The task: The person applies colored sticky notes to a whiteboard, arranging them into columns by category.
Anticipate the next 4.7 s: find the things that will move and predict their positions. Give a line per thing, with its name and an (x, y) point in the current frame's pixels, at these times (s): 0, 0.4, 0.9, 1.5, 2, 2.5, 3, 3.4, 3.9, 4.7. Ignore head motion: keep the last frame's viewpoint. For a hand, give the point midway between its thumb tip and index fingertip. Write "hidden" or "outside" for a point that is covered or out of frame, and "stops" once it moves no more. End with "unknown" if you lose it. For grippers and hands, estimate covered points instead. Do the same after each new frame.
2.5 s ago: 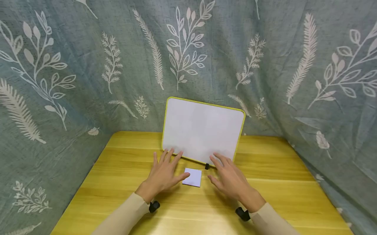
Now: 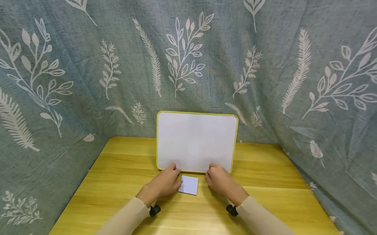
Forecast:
narrow pink sticky note pad: hidden hidden hidden (164, 187) (172, 187) stops
left hand: (186, 175) (188, 179) (182, 181) (171, 186) (179, 187) stops
right hand: (212, 175) (214, 178) (211, 177) (204, 176) (195, 180) (184, 186) (178, 191) (177, 190) (177, 190) (177, 187)

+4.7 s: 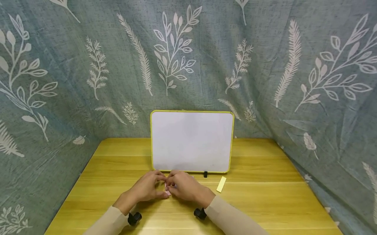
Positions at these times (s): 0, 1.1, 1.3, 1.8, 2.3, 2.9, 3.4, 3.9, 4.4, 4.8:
pink sticky note strip: (168, 189) (169, 178) (169, 177) (168, 173) (169, 160) (170, 139) (164, 130) (161, 128) (165, 125) (166, 126)
left hand: (174, 187) (173, 189) (173, 189) (173, 189) (173, 187) (161, 137) (161, 117) (159, 117) (166, 115) (169, 115)
right hand: (172, 186) (176, 172) (176, 170) (176, 164) (177, 157) (178, 143) (172, 136) (169, 134) (172, 130) (172, 130)

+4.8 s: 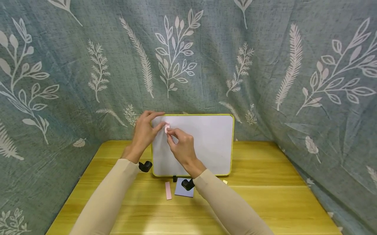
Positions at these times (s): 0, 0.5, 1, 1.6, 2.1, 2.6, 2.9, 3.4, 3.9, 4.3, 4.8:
left hand: (170, 118) (171, 118) (173, 117) (172, 121) (172, 125) (172, 140) (171, 153) (171, 174) (171, 183) (170, 186) (170, 188)
right hand: (173, 133) (173, 134) (173, 134) (173, 136) (177, 143) (180, 156) (177, 169) (172, 186) (172, 190) stops

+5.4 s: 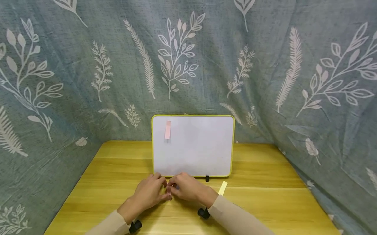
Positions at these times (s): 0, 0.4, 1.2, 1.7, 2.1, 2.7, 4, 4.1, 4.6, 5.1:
pink sticky note strip: (169, 189) (169, 189) (171, 180) (172, 176) (173, 164) (170, 152) (168, 148) stops
left hand: (174, 189) (176, 188) (175, 189) (175, 187) (175, 188) (171, 162) (165, 130) stops
right hand: (172, 186) (174, 185) (177, 173) (180, 169) (181, 160) (180, 156) (174, 153) stops

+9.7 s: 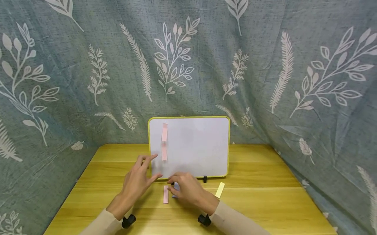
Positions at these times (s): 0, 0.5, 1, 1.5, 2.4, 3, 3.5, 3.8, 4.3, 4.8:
left hand: (165, 163) (168, 169) (168, 177) (169, 189) (169, 193) (170, 193) (169, 193) (169, 193) (171, 190) (171, 191)
right hand: (173, 183) (173, 187) (172, 188) (171, 192) (170, 196) (170, 196) (170, 197) (171, 193) (171, 191) (170, 186)

